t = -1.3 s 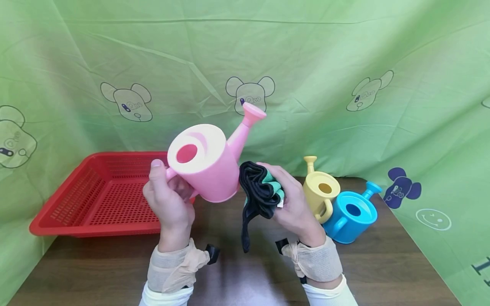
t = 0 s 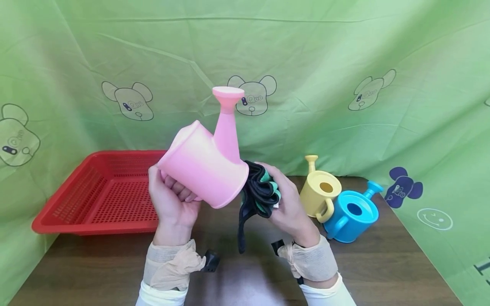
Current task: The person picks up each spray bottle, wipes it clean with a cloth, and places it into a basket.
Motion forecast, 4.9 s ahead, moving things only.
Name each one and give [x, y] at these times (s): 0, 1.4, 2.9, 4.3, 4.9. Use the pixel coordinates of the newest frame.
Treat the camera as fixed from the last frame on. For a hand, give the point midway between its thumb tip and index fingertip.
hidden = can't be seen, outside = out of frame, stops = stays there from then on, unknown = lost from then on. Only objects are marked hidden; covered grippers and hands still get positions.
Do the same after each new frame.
pink watering can: [205, 164] [193, 159] [189, 157] [197, 160] [201, 162]
green cloth with black trim: [260, 190] [242, 202] [238, 211] [260, 197] [266, 192]
right hand: [258, 182] [241, 195] [235, 203] [260, 186] [268, 180]

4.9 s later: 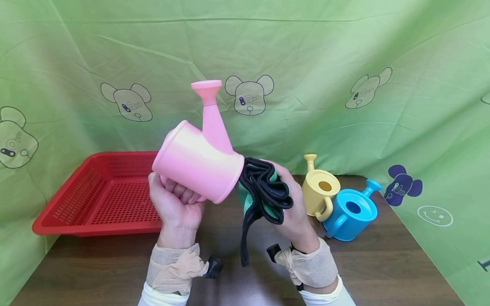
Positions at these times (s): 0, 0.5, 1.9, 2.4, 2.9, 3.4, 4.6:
pink watering can: [199, 162] [199, 162] [196, 160] [202, 161] [212, 168] [220, 173] [224, 173]
green cloth with black trim: [264, 190] [259, 191] [243, 201] [260, 189] [276, 182] [268, 195] [264, 195]
left hand: [171, 180] [172, 179] [169, 179] [167, 179] [182, 177] [197, 180] [211, 182]
right hand: [265, 178] [259, 180] [242, 195] [262, 184] [278, 173] [268, 185] [265, 188]

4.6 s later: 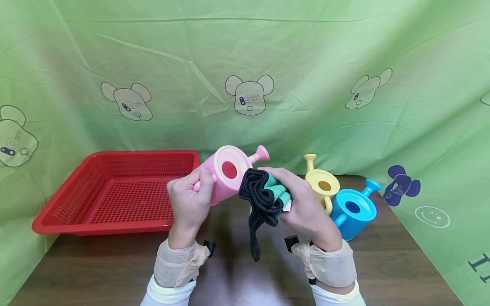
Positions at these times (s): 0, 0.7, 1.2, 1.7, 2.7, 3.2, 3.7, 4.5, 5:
pink watering can: [224, 173] [226, 176] [228, 178] [230, 181] [232, 189] [228, 187] [226, 185] [227, 183] [225, 179]
green cloth with black trim: [264, 195] [268, 188] [272, 181] [273, 180] [269, 185] [264, 191] [260, 195] [258, 197] [259, 199]
left hand: [211, 182] [208, 188] [212, 190] [218, 192] [228, 198] [227, 196] [222, 194] [221, 192] [214, 189]
right hand: [265, 188] [273, 180] [279, 175] [281, 175] [275, 178] [268, 182] [262, 186] [260, 190] [260, 191]

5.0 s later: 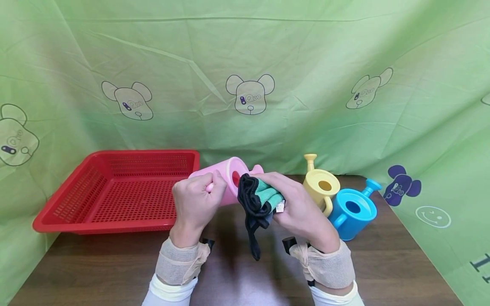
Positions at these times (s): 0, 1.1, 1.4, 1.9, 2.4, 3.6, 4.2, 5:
pink watering can: [226, 178] [221, 174] [200, 168] [164, 170] [162, 182] [170, 193] [166, 194] [166, 193]
left hand: [215, 188] [203, 185] [180, 174] [148, 169] [152, 177] [163, 207] [164, 213] [160, 210]
right hand: [260, 191] [269, 186] stops

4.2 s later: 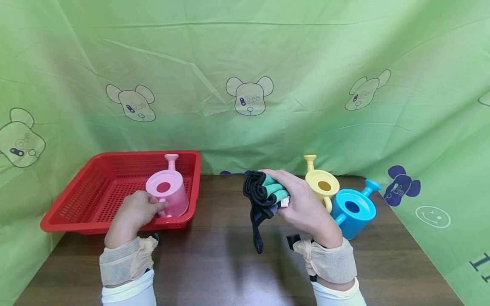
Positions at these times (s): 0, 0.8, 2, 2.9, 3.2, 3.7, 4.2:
blue watering can: [351, 214] [351, 214] [351, 214] [351, 214] [351, 214] [369, 212] [387, 210]
green cloth with black trim: [265, 195] [265, 194] [304, 169] [328, 161] [328, 161] [335, 162] [340, 164]
left hand: [166, 212] [162, 209] [270, 218] [345, 235] [347, 230] [346, 238] [350, 231]
right hand: [269, 187] [270, 186] [311, 160] [333, 151] [334, 152] [342, 152] [346, 153]

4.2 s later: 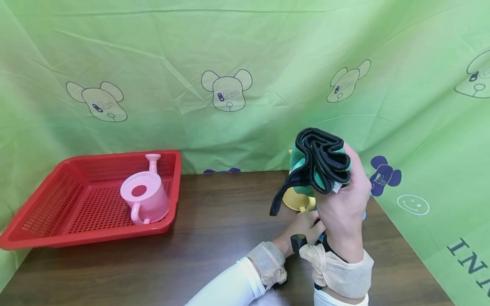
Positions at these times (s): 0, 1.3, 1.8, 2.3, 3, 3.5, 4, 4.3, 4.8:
blue watering can: [364, 215] [287, 173] [229, 165] [207, 166] [207, 172] [202, 170] [203, 168] stops
green cloth with black trim: [319, 162] hidden hidden [343, 181] [280, 173] [252, 183] [234, 191] [228, 196] [223, 199]
left hand: [334, 226] [273, 174] [209, 172] [185, 177] [185, 177] [186, 176] [193, 177] [191, 177] [196, 178]

